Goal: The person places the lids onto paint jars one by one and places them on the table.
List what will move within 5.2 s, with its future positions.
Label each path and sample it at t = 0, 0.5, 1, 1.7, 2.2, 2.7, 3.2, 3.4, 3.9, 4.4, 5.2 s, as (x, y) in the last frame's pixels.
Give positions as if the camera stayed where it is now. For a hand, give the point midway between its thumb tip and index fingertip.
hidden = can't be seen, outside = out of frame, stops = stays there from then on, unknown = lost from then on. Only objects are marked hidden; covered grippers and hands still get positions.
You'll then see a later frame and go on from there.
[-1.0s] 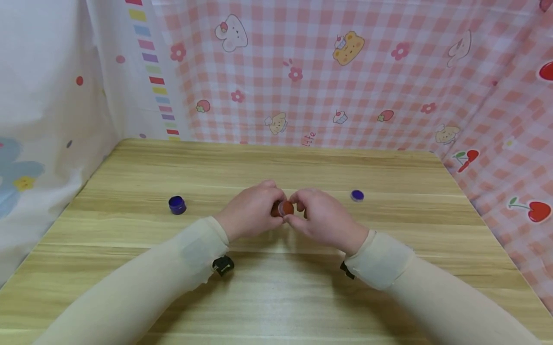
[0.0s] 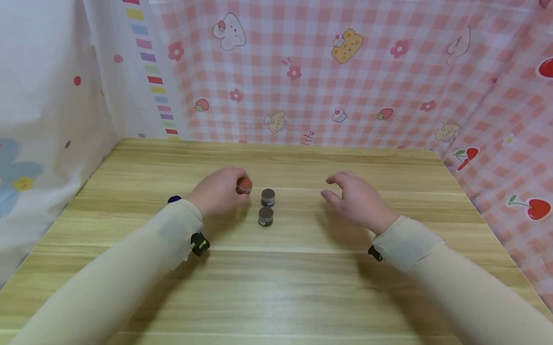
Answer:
left hand: (249, 192) (243, 192) (243, 195) (244, 197) (247, 190) (232, 173) (212, 175) (203, 182) (190, 203) (189, 207) (185, 207)
right hand: (321, 187) (328, 186) (331, 187) (333, 188) (338, 184) (350, 185) (354, 190) (352, 190) (351, 193) stops

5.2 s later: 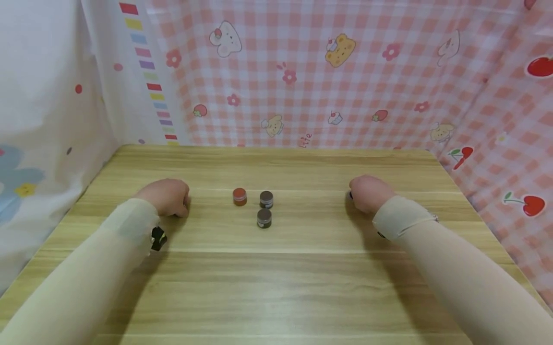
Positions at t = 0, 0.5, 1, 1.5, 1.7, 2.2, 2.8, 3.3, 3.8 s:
purple paint jar: hidden hidden hidden (184, 199) (184, 190) (204, 185) (241, 191) (260, 197) (263, 201)
purple jar lid: (352, 196) (351, 195) (351, 195) (351, 195) (351, 195) (331, 178) (297, 186) (280, 192) (275, 196)
left hand: (184, 210) (184, 210) (186, 210) (192, 203) (195, 192) (216, 186) (247, 193) (264, 199) (268, 202)
right hand: (352, 196) (352, 194) (350, 195) (350, 195) (348, 195) (326, 181) (292, 189) (275, 195) (272, 200)

